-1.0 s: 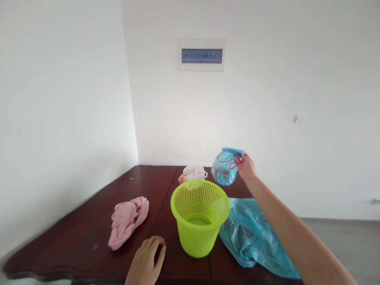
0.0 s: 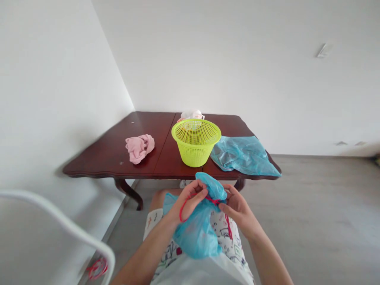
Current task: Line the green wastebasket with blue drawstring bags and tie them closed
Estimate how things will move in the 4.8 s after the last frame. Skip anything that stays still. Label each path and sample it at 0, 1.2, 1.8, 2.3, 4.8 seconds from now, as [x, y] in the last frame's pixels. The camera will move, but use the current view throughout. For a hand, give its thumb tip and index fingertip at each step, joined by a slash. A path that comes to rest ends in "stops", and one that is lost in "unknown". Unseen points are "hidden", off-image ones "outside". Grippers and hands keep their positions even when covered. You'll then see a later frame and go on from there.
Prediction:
blue bag with red drawstring: [199, 222] [208, 218] [202, 206] [217, 195] [196, 201]
left hand: [209, 190]/[204, 194] [203, 194]/[204, 193] [162, 188]/[170, 182] [193, 214]/[196, 183] unknown

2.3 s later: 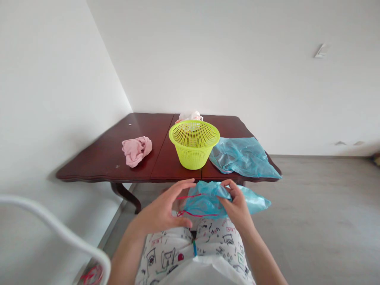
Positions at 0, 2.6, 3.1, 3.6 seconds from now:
blue bag with red drawstring: [217, 199] [194, 207] [249, 144] [255, 168]
right hand: [215, 193]/[220, 190] [216, 174]/[220, 183] [269, 104]/[267, 110] [265, 140]/[266, 138]

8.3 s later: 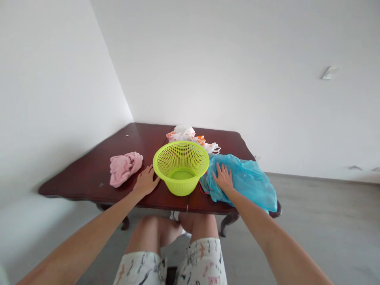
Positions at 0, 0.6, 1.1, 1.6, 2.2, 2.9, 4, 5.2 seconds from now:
left hand: [158, 176]/[156, 169] [159, 176]/[156, 168] [159, 175]/[156, 168] [159, 175]/[156, 167] [158, 176]/[155, 168] [159, 176]/[156, 168] [157, 174]/[152, 165] [158, 168]/[152, 162]

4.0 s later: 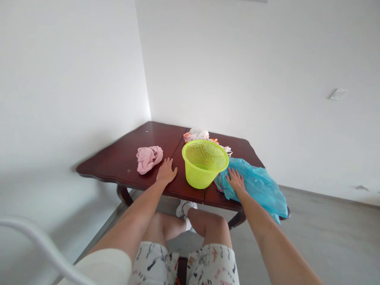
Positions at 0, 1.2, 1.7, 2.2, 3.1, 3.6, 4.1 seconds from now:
right hand: [227, 176]/[229, 169] [226, 170]/[226, 166] [230, 170]/[228, 166] stops

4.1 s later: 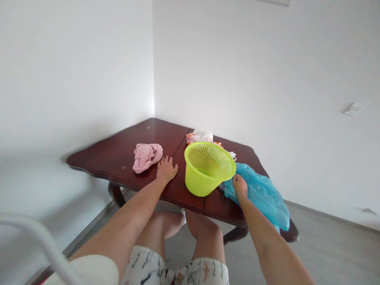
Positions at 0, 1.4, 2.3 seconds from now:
blue bag with red drawstring: [261, 195] [259, 209] [258, 201]
left hand: [176, 164]/[171, 158] [173, 188]/[177, 179] [233, 222]/[234, 198]
right hand: [235, 177]/[232, 177] [237, 223]/[235, 218] [251, 193]/[252, 198]

